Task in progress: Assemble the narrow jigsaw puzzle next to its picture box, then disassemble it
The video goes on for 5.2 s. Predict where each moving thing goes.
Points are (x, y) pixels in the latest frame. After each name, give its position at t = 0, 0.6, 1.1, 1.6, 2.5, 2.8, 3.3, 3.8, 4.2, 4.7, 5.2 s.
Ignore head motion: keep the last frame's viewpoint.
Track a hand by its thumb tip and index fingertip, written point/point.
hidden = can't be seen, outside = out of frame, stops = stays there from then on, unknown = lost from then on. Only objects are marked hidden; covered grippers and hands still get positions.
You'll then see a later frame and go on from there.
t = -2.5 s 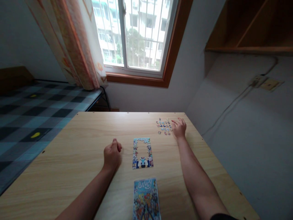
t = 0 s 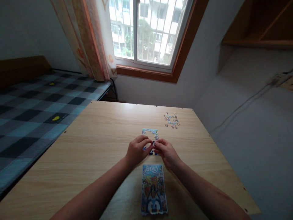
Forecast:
dark blue jigsaw piece: (153, 143) (153, 142) (148, 143) (146, 146) stops
blue jigsaw piece: hidden hidden hidden hidden hidden hidden hidden (169, 120) (169, 120) (160, 133) (155, 146)
left hand: (153, 145)/(152, 143) (151, 145)/(150, 142) (143, 140)/(144, 135) (145, 154)/(148, 136) (146, 147)/(147, 136) (146, 144)/(147, 132) (146, 144)/(147, 132) (145, 142)/(146, 131) (144, 139)/(145, 129) (146, 144)/(146, 131) (147, 146)/(147, 132)
right hand: (155, 143)/(156, 144) (154, 144)/(154, 141) (150, 144)/(148, 143) (148, 147)/(147, 145) (153, 136)/(153, 136) (174, 119)/(172, 118) (173, 119)/(171, 118) (170, 120)/(169, 119) (171, 120)/(169, 120) (163, 133)/(161, 133) (157, 147)/(156, 148)

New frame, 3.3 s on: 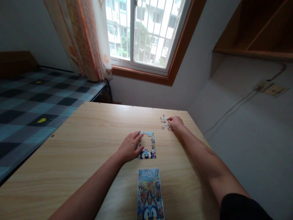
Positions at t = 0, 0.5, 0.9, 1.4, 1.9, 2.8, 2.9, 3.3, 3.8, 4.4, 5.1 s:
blue jigsaw piece: hidden (165, 122) (165, 122) (157, 136) (151, 150) stops
left hand: (142, 147)/(143, 135) (141, 146)/(142, 134) (141, 142)/(141, 132) (142, 147)/(142, 134) (143, 150)/(143, 135) (142, 144)/(142, 134) (141, 142)/(141, 133) (144, 148)/(142, 134) (133, 132)/(134, 129) (121, 127)/(126, 128) (124, 128)/(127, 128)
right hand: (169, 121)/(167, 120) (166, 123)/(165, 122) (167, 123)/(166, 122) (160, 136)/(158, 136) (154, 151)/(153, 151) (156, 151)/(152, 147) (156, 151)/(152, 147) (153, 154)/(150, 150) (182, 129)/(180, 124) (179, 122)/(179, 122) (174, 124)/(174, 123)

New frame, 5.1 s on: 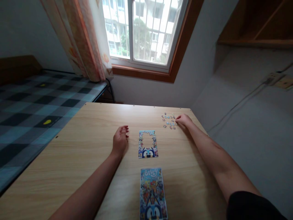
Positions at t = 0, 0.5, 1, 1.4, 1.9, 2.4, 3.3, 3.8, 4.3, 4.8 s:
blue and tan jigsaw piece: (175, 120) (156, 138) (151, 145) stops
left hand: (125, 127)/(128, 127) (144, 144)/(143, 132) (146, 152)/(146, 134) (146, 152)/(146, 134) (145, 150)/(146, 134) (139, 136)/(140, 132) (130, 130)/(131, 138) stops
right hand: (176, 122)/(176, 121) (158, 140)/(157, 138) (152, 146)/(150, 146) (152, 146)/(151, 146) (166, 137)/(165, 137) (179, 131)/(177, 128) (182, 117)/(180, 115) (180, 118)/(179, 117) (176, 112)/(175, 111) (166, 113)/(168, 112)

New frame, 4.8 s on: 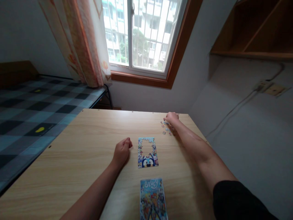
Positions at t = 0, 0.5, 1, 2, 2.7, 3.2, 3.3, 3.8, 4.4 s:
navy patterned jigsaw piece: (164, 119) (163, 120) (146, 153) (147, 156) stops
left hand: (129, 138)/(130, 147) (135, 142)/(134, 148) (146, 161)/(143, 141) (143, 152)/(141, 139) (143, 152)/(140, 138) (136, 141)/(136, 135) (130, 137)/(132, 136) (125, 138)/(127, 148) (126, 136)/(129, 146)
right hand: (165, 119)/(167, 118) (163, 120)/(163, 119) (146, 153)/(145, 153) (161, 136)/(161, 137) (185, 137)/(184, 137) (183, 138)/(183, 139) (184, 138)/(183, 139) (181, 139)/(180, 139) (165, 135)/(166, 131)

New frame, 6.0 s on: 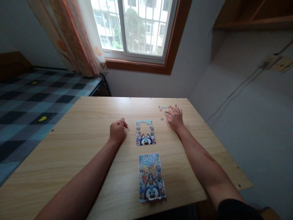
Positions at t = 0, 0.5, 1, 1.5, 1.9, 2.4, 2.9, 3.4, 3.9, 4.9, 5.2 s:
orange patterned jigsaw piece: (162, 119) (160, 122) (148, 127) (146, 133) stops
left hand: (123, 119)/(126, 128) (129, 121)/(130, 126) (144, 141)/(143, 122) (145, 141)/(143, 123) (144, 141)/(143, 124) (144, 139)/(143, 123) (135, 124)/(130, 119) (136, 122)/(132, 120) (132, 120)/(130, 120) stops
right hand: (166, 115)/(165, 114) (160, 123)/(160, 122) (148, 130)/(147, 129) (146, 135)/(145, 135) (145, 135)/(145, 134) (147, 128)/(147, 129) (179, 110)/(178, 111) (179, 111)/(179, 112) (179, 110)/(178, 111) (171, 109)/(172, 108) (173, 110)/(173, 107)

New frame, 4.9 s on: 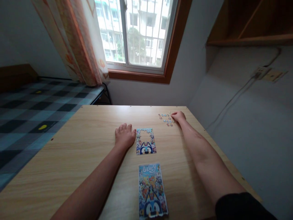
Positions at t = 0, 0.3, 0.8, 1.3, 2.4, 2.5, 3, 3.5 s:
multicolored jigsaw piece: (171, 115) (173, 116) (150, 133) (146, 139) stops
left hand: (135, 129)/(132, 125) (134, 128)/(131, 125) (138, 133)/(140, 124) (145, 145)/(145, 127) (145, 139)/(143, 125) (145, 135)/(142, 124) (150, 138)/(144, 124) (149, 135)/(144, 124)
right hand: (172, 117)/(172, 115) (174, 117)/(173, 115) (150, 134)/(151, 134) (147, 139)/(146, 139) (164, 120)/(164, 120) (171, 118)/(171, 118) (178, 118)/(178, 119) (180, 118)/(179, 118)

